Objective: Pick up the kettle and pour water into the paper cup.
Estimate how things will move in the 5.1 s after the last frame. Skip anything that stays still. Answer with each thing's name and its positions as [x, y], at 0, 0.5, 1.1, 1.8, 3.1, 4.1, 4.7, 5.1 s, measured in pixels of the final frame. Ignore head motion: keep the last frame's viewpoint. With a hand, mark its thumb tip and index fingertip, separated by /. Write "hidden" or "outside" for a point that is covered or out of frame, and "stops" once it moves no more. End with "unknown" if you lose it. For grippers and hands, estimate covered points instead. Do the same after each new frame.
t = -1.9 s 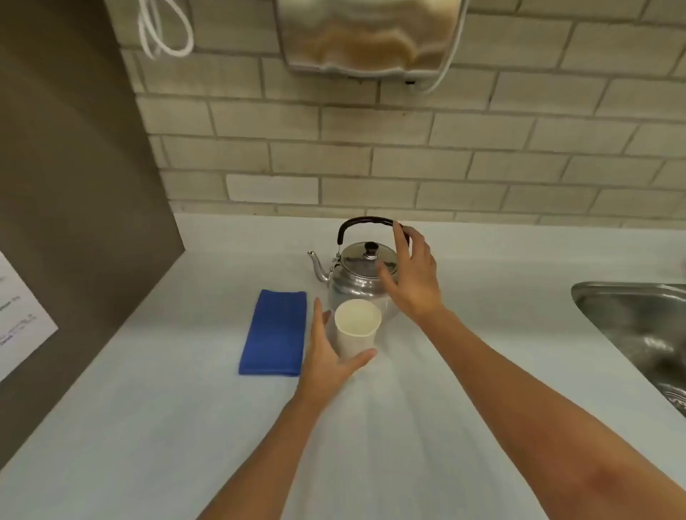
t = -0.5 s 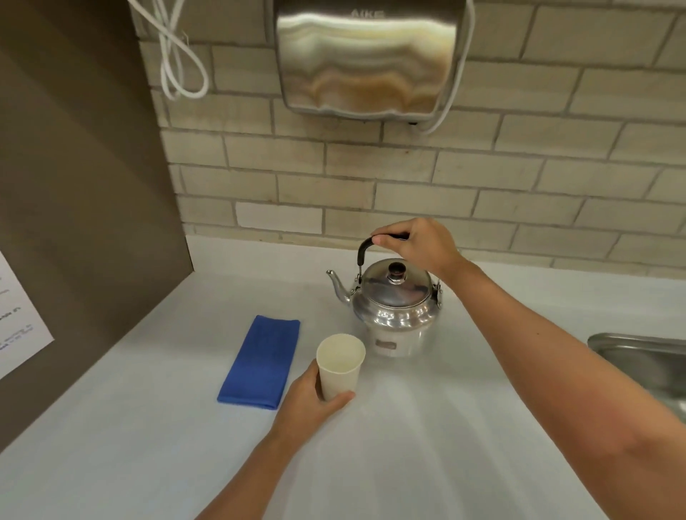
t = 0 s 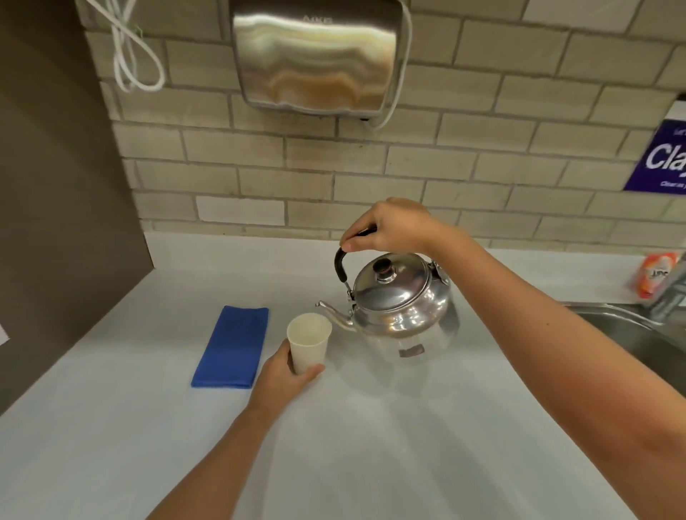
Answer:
silver kettle with black handle: [399, 301] [409, 311] [408, 308] [412, 305] [414, 302] [409, 302] [410, 311] [362, 291]
right hand: [340, 244]/[338, 240] [329, 266]/[330, 262] [327, 264]/[327, 260] [328, 260]/[329, 256] [328, 259]/[331, 254] [324, 259]/[326, 255] [368, 241]/[364, 238] [340, 233]/[339, 233]

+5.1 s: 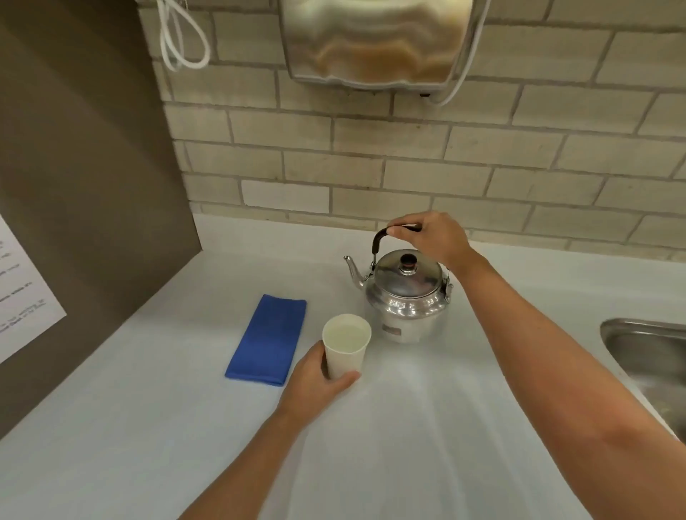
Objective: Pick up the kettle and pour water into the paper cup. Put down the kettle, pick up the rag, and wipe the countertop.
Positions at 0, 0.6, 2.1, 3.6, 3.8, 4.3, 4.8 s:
silver kettle with black handle: [407, 293] [385, 293] stops
folded blue rag: [268, 340] [268, 340] [250, 479] [445, 389] [484, 350] [466, 370] [397, 453]
left hand: [361, 373]/[344, 340] [360, 382]/[345, 340] [284, 455]/[285, 411] [466, 370]/[442, 344] [507, 338]/[487, 317] [493, 357]/[474, 332] [427, 426]/[412, 390]
right hand: [387, 228]/[386, 227] [372, 231]/[372, 230] [419, 410]/[426, 381] [535, 383]/[531, 355] [557, 375]/[550, 346] [535, 383]/[533, 368] [480, 396]/[477, 368]

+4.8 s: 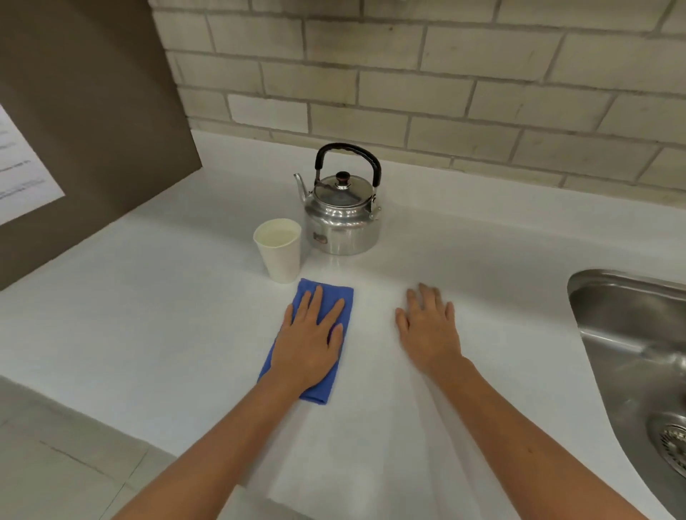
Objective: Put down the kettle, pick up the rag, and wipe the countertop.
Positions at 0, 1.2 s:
folded blue rag: [309, 340] [229, 230]
left hand: [338, 323]/[336, 293] [247, 220]/[253, 204]
right hand: [400, 308]/[410, 287] [359, 273]/[376, 267]

